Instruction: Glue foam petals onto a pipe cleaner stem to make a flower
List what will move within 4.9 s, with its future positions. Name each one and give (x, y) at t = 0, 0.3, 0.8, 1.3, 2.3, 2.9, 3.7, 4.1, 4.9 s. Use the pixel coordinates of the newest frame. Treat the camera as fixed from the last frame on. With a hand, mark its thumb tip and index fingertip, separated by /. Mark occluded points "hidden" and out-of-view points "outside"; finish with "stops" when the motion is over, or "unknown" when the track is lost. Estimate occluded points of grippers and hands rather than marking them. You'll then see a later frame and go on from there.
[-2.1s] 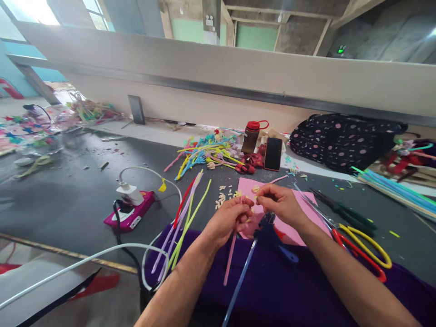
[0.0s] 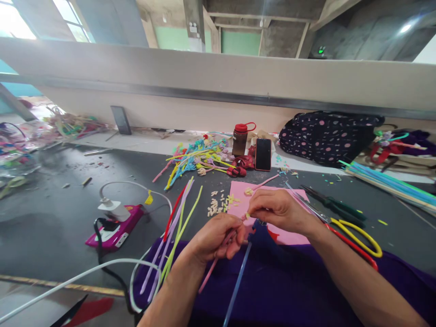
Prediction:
small yellow foam petal: (247, 215) (246, 217) (246, 218) (246, 219) (239, 215) (244, 219) (244, 222) (243, 220) (224, 204)
left hand: (241, 223)/(242, 244) (242, 224)/(241, 244) (242, 225)/(243, 246) (243, 229)/(243, 248) (235, 220)/(235, 240) (241, 224)/(242, 245) (242, 225)/(243, 247) (242, 226)/(243, 248) (224, 212)/(225, 232)
right hand: (254, 214)/(250, 219) (254, 216)/(250, 221) (253, 216)/(250, 222) (254, 218)/(250, 224) (254, 211)/(244, 208) (252, 220)/(246, 219) (250, 220)/(246, 223) (252, 222)/(242, 223) (238, 215)/(237, 217)

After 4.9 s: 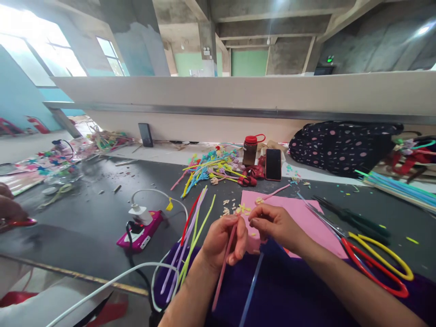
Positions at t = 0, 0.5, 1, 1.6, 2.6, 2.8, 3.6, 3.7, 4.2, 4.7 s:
pink pipe cleaner stem: (226, 256) (233, 247) (249, 254) (235, 257) (233, 264) (233, 265) (233, 256) (234, 255) (237, 248) (235, 246)
blue hot glue gun: (270, 247) (270, 247) (270, 247) (270, 247) (270, 247) (270, 247) (270, 247) (270, 247) (277, 238) (294, 226)
small yellow foam petal: (238, 212) (230, 201) (243, 202) (248, 211) (260, 224) (260, 224) (251, 213) (251, 211) (248, 207) (244, 206)
left hand: (237, 219)/(239, 237) (232, 209)/(243, 215) (247, 211)/(258, 209) (251, 216)/(252, 224) (266, 230)/(263, 242) (265, 231)/(263, 242) (255, 218)/(258, 227) (254, 217)/(258, 226) (250, 213)/(256, 222) (244, 209)/(251, 216)
right hand: (250, 222)/(250, 225) (250, 216)/(250, 221) (244, 225)/(249, 234) (261, 219)/(261, 226) (265, 221)/(264, 227) (265, 221)/(265, 226) (278, 230)/(279, 232) (280, 237)/(286, 235) (284, 253)/(287, 245) (308, 236)/(284, 241)

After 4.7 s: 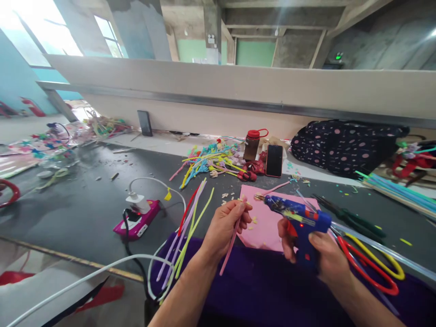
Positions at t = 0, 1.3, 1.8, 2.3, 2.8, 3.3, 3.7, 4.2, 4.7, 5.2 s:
blue hot glue gun: (300, 221) (294, 225) (293, 225) (297, 226) (295, 224) (274, 235) (271, 240) stops
right hand: (308, 232)/(283, 236) (301, 242)/(280, 236) (299, 241)/(280, 244) (302, 245)/(282, 238) (289, 242)/(297, 234) (278, 250)/(289, 245) (273, 222)/(270, 225) (259, 212)/(257, 214) (264, 212)/(260, 212) (255, 210)/(256, 205)

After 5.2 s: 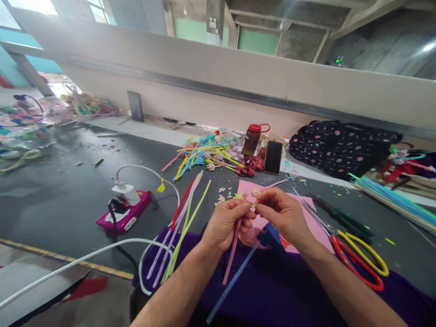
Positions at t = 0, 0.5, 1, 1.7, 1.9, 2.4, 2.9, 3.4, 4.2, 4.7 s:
pink pipe cleaner stem: (235, 241) (234, 242) (233, 245) (235, 244) (237, 246) (237, 244) (238, 242) (238, 243) (234, 249) (235, 254)
small yellow foam petal: (253, 206) (254, 206) (256, 209) (254, 206) (254, 205) (254, 205) (254, 205) (253, 204) (257, 210) (265, 206)
left hand: (250, 203)/(252, 211) (253, 205)/(251, 215) (255, 208)/(252, 218) (254, 204)/(250, 215) (251, 203)/(250, 216) (254, 205)/(250, 213) (252, 204)/(250, 213) (253, 204)/(250, 213) (255, 208)/(251, 221) (262, 222)/(267, 227)
right hand: (257, 207)/(258, 202) (258, 208)/(258, 207) (260, 210)/(259, 212) (260, 206)/(257, 206) (260, 209)/(257, 207) (260, 210)/(255, 208) (258, 207)/(253, 206) (257, 209)/(253, 207) (261, 210)/(258, 212) (270, 207)/(268, 211)

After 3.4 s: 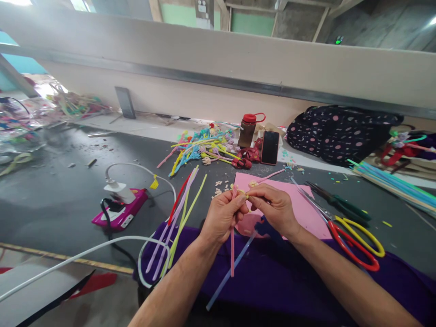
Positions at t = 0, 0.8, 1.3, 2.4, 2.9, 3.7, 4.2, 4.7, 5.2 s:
pink pipe cleaner stem: (232, 234) (229, 241) (231, 246) (219, 256) stops
small yellow foam petal: (247, 196) (251, 201) (259, 197) (261, 211) (259, 215) (258, 216) (257, 215) (250, 206) (253, 210)
left hand: (246, 196)/(244, 205) (249, 200)/(246, 212) (257, 213)/(262, 218) (258, 222)/(266, 245) (256, 226)/(266, 245) (256, 225)/(265, 244) (256, 225)/(265, 243) (251, 215)/(263, 239) (252, 219)/(262, 246)
right hand: (251, 200)/(246, 198) (255, 202)/(252, 204) (264, 198)/(262, 202) (268, 211)/(263, 216) (267, 214)/(261, 218) (267, 217)/(262, 219) (267, 216)/(261, 219) (271, 204)/(260, 202) (268, 209)/(252, 204)

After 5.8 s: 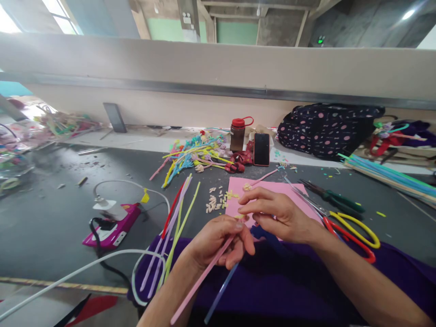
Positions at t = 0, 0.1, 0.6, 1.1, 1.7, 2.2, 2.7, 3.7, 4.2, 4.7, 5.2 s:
pink pipe cleaner stem: (209, 268) (209, 268) (211, 266) (225, 248) (235, 239) (232, 239) (220, 245) (218, 239) (217, 241) (218, 241) (216, 247)
blue hot glue gun: (265, 235) (265, 235) (265, 235) (265, 235) (265, 235) (265, 235) (265, 235) (274, 218) (294, 225) (291, 232) (284, 230)
small yellow foam petal: (243, 217) (243, 217) (244, 215) (212, 197) (231, 193) (230, 195) (238, 203) (229, 197) (232, 196) (235, 198) (236, 199)
left hand: (243, 225)/(254, 253) (244, 225)/(254, 254) (243, 225)/(254, 251) (218, 202)/(236, 205) (240, 212)/(243, 202) (233, 204)/(232, 210) (241, 212)/(237, 216) (233, 204)/(229, 210) (234, 206)/(231, 210) (237, 208)/(235, 210) (239, 209)/(236, 211)
right hand: (259, 217)/(241, 217) (259, 217)/(241, 217) (260, 212)/(243, 202) (243, 218)/(245, 222) (233, 221)/(237, 231) (243, 219)/(241, 224) (277, 222)/(274, 217) (280, 231)/(276, 225) (305, 237)/(279, 235) (300, 250)/(278, 248) (297, 247)/(289, 268)

